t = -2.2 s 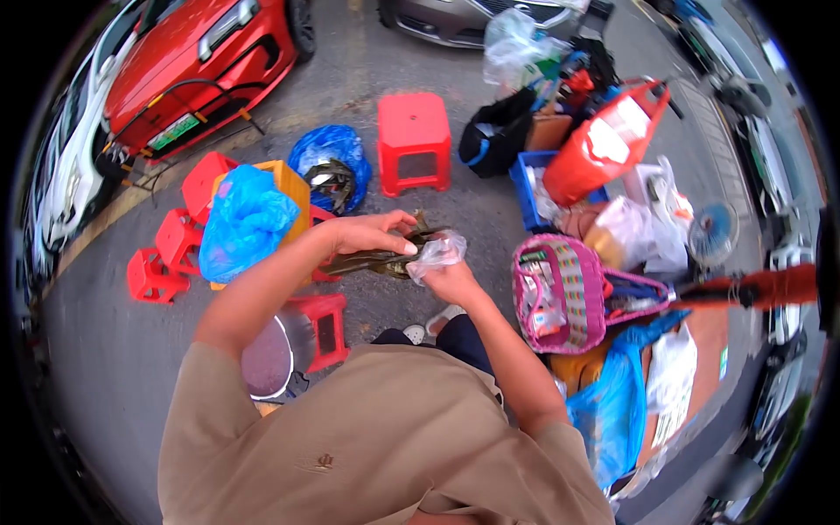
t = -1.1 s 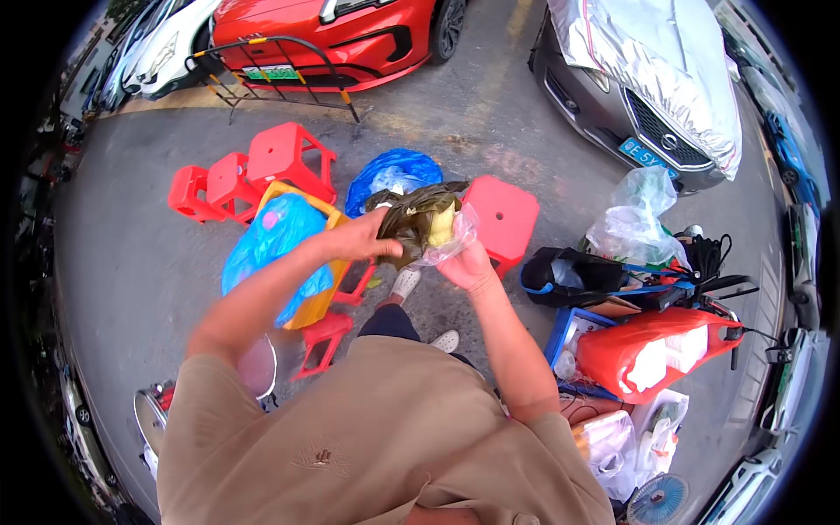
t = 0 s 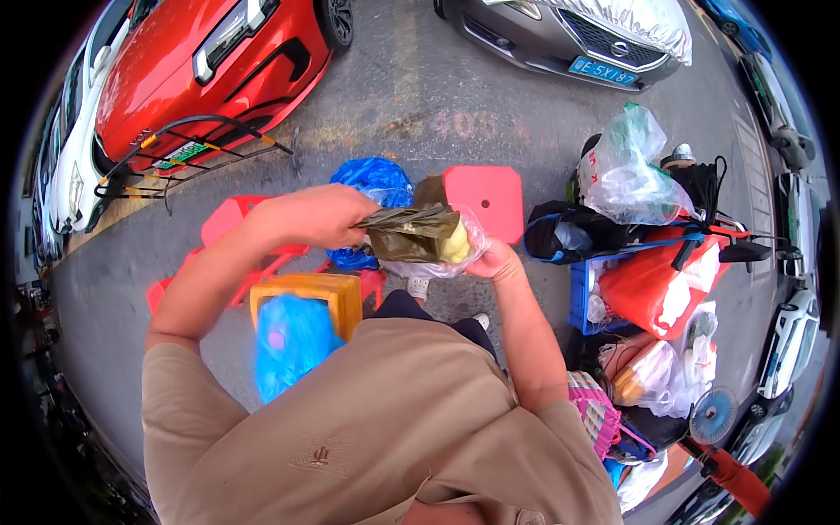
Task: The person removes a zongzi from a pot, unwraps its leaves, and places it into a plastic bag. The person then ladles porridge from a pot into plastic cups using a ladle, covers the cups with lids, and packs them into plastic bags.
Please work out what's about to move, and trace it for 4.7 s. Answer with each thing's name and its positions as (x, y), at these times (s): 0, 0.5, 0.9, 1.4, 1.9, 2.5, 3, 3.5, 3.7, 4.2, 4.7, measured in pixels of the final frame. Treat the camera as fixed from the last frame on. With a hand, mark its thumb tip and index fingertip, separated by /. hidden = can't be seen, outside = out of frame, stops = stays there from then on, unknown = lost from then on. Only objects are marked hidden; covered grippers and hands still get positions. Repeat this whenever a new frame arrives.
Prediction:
dark green zongzi leaves: (408, 232) (358, 218) (390, 241) hidden hidden hidden hidden hidden hidden hidden hidden
yellow zongzi: (455, 243) (481, 239) (494, 292) (528, 418) (537, 504) outside outside outside stops
small clear plastic bag: (450, 251) (468, 243) (494, 292) (534, 435) (537, 517) outside outside outside stops
crumpled white rag: hidden hidden hidden hidden hidden (552, 522) (552, 522) (552, 522) outside (543, 513) outside
left hand: (357, 233)/(365, 225) (310, 223)/(318, 216) (353, 242)/(366, 211) (584, 431)/(586, 425) (551, 515)/(553, 512) outside outside outside outside/(548, 523) (544, 514)/(545, 509) outside
right hand: (473, 227)/(441, 215) (503, 236)/(473, 227) (519, 302)/(497, 282) (547, 438)/(540, 420) (545, 519)/(545, 508) outside outside outside outside outside outside

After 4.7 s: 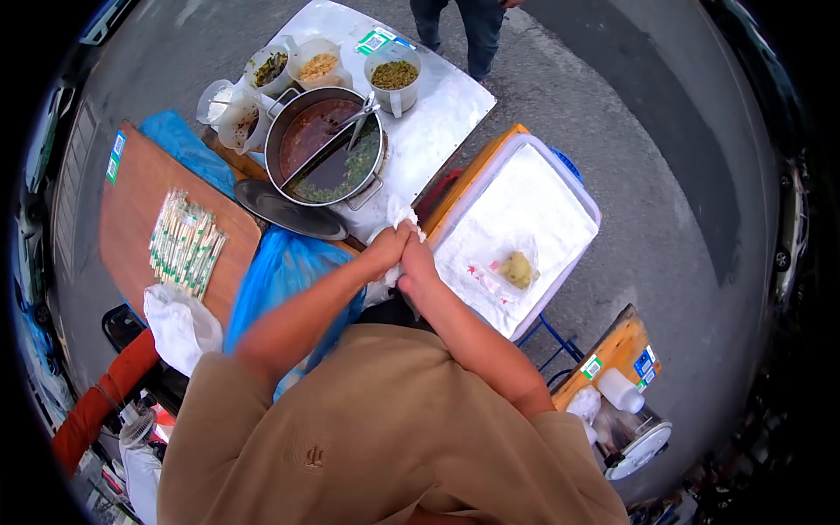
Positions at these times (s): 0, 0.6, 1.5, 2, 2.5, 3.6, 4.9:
yellow zongzi: (516, 269) (516, 269) (516, 269) (531, 286) hidden (514, 287) (557, 262)
small clear plastic bag: (509, 269) (509, 269) (526, 274) (553, 300) (545, 290) (523, 287) (556, 265)
crumpled white rag: (398, 234) (426, 219) (422, 231) stops
left hand: (409, 220)/(408, 237) (398, 237)/(402, 224) (527, 243)/(529, 238) (550, 301)/(554, 290) (562, 288)/(560, 283) (533, 270)/(536, 270) (554, 259)/(553, 257)
right hand: (413, 222)/(396, 227) (409, 236)/(405, 239) (525, 308)/(527, 304) (573, 309)/(579, 304) (546, 292)/(551, 282) (533, 289)/(541, 278) (547, 275)/(557, 269)

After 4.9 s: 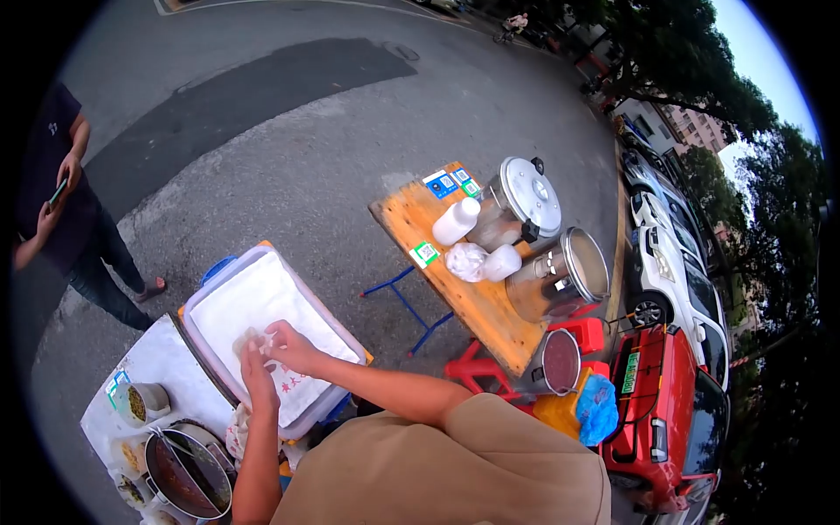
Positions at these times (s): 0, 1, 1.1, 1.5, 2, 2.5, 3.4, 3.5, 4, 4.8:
yellow zongzi: (248, 346) (260, 357) stops
long metal ladle: hidden hidden hidden (581, 292) (600, 277) (580, 280) (610, 274) (617, 270) (635, 261) (619, 270)
clear plastic cup: hidden (494, 211) (494, 211) (494, 204) (499, 201) (498, 185) (592, 235) (598, 235) (608, 243) (601, 240)
left hand: (252, 343)/(258, 335) (318, 351)/(296, 339) (355, 316)/(341, 301) (482, 216)/(478, 198) (486, 208)/(486, 191) (482, 184)/(472, 172) (585, 221)/(576, 226) (595, 224)/(583, 228) (603, 231)/(591, 241) (595, 222)/(592, 234)
right hand: (266, 349)/(268, 333) (579, 283)/(579, 279) (597, 284)/(599, 278) (590, 294)/(597, 296) (613, 287)/(618, 290) (591, 282)/(592, 291) (633, 293)/(630, 299) (641, 291)/(639, 296) (656, 282)/(656, 285) (634, 293)/(637, 293)

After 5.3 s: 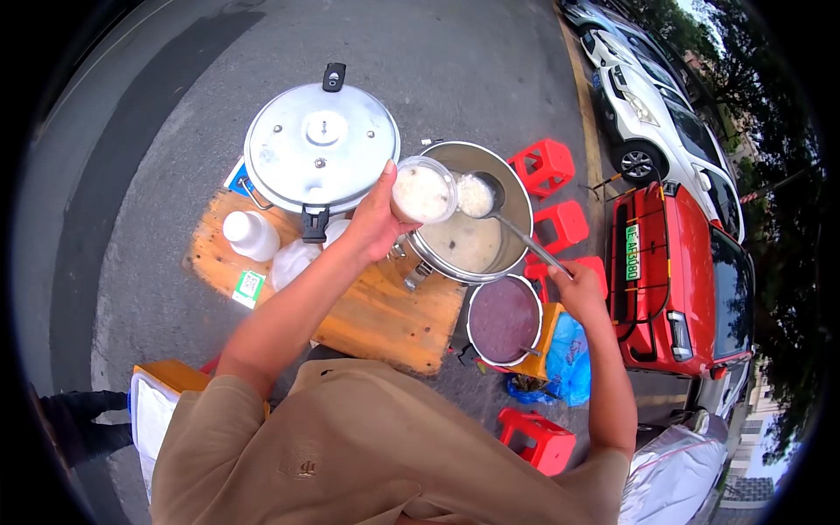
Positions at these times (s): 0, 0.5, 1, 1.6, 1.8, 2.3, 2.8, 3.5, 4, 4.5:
long metal ladle: (512, 228) (545, 203) (537, 212) (501, 235) (489, 246) stops
clear plastic cup: (423, 192) (448, 198) (450, 201) (431, 220) (417, 240) (393, 306) (371, 320) stops
clear plastic cup lid: hidden hidden hidden hidden hidden hidden hidden (345, 241) (342, 252) (366, 312)
left hand: (387, 162)/(417, 172) (417, 167)/(444, 179) (417, 172)/(444, 185) (395, 189)/(432, 195) (380, 211)/(417, 216) (369, 276)/(404, 279) (356, 289)/(362, 294) (325, 239)/(319, 239) (332, 259)/(327, 263) (345, 307)/(342, 310)
right hand: (552, 270)/(556, 269) (606, 284)/(607, 279) (595, 292)/(591, 290) (529, 271)/(543, 261) (515, 269)/(527, 258) (396, 329)/(401, 262) (374, 340)/(369, 292) (366, 332)/(372, 294) (350, 290)/(353, 273) (382, 314)/(385, 313)

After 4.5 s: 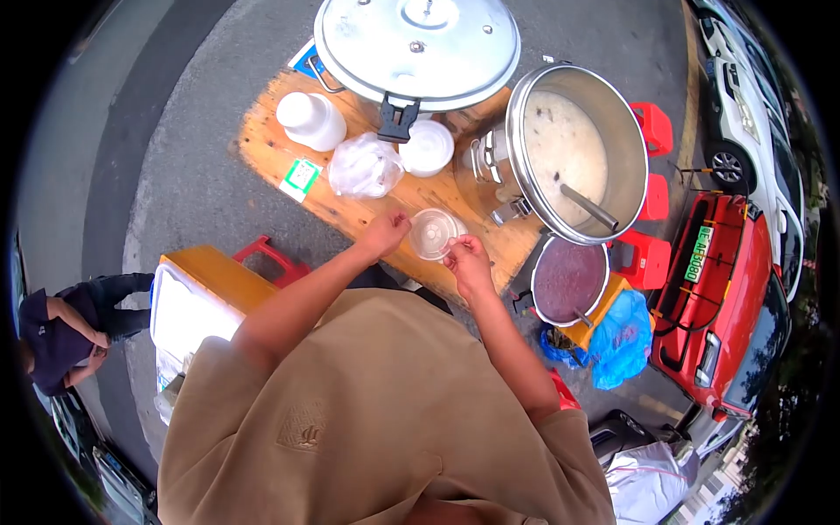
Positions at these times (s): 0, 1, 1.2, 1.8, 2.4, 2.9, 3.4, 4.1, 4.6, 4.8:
left hand: (410, 222)/(405, 223) (428, 228)/(428, 249) (427, 232)/(430, 249) (435, 252)/(434, 255) (402, 275)/(396, 271) (226, 355)/(209, 347) (229, 384)/(211, 377) (355, 461)/(348, 458) (414, 473)/(412, 477) (412, 462)/(413, 460)
right hand: (451, 240)/(455, 239) (461, 220)/(460, 230) (466, 226)/(464, 229) (461, 247)/(454, 250) (443, 272)/(439, 278) (249, 392)/(228, 377) (248, 377)/(231, 364) (326, 424)/(326, 419) (355, 383)/(355, 380) (356, 383)/(356, 380)

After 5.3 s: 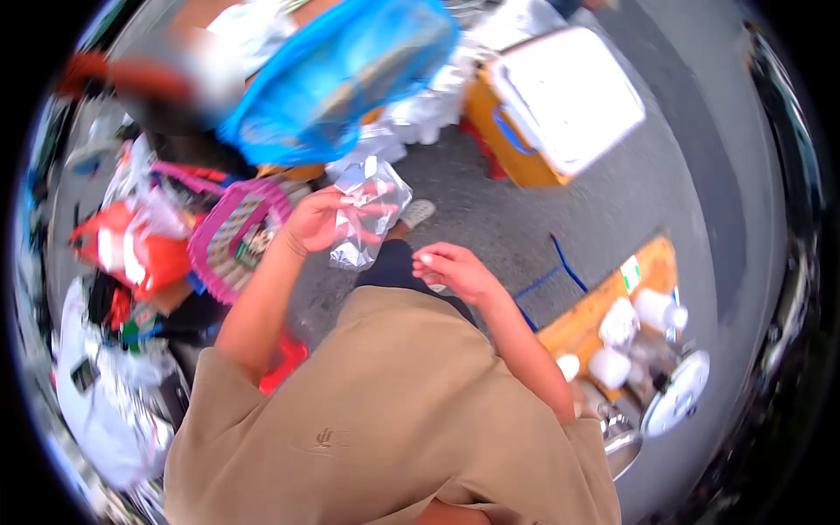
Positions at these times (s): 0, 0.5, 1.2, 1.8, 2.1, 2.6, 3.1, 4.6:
clear plastic cup: (566, 367) (566, 367) (566, 367) (566, 367) (566, 367) (566, 370) (575, 373) (595, 349)
clear plastic cup lid: (567, 367) (567, 367) (567, 367) (567, 367) (567, 367) (567, 370) (576, 373) (595, 349)
clear plastic carrier bag: (369, 210) (517, 242) (555, 355) (551, 399) (552, 381) (580, 340) (585, 326) (598, 352)
left hand: (350, 197)/(381, 178) (538, 234)/(543, 241) (552, 348)/(553, 343) (580, 403)/(577, 397) (567, 366)/(579, 363) (599, 313)/(596, 317) (600, 300)/(597, 303) (604, 331)/(596, 330)
right hand: (426, 255)/(418, 254) (550, 262)/(556, 249) (564, 352)/(554, 347) (553, 393)/(578, 391) (553, 392)/(554, 383) (570, 377)/(572, 381) (571, 373)/(592, 379) (621, 326)/(627, 323)

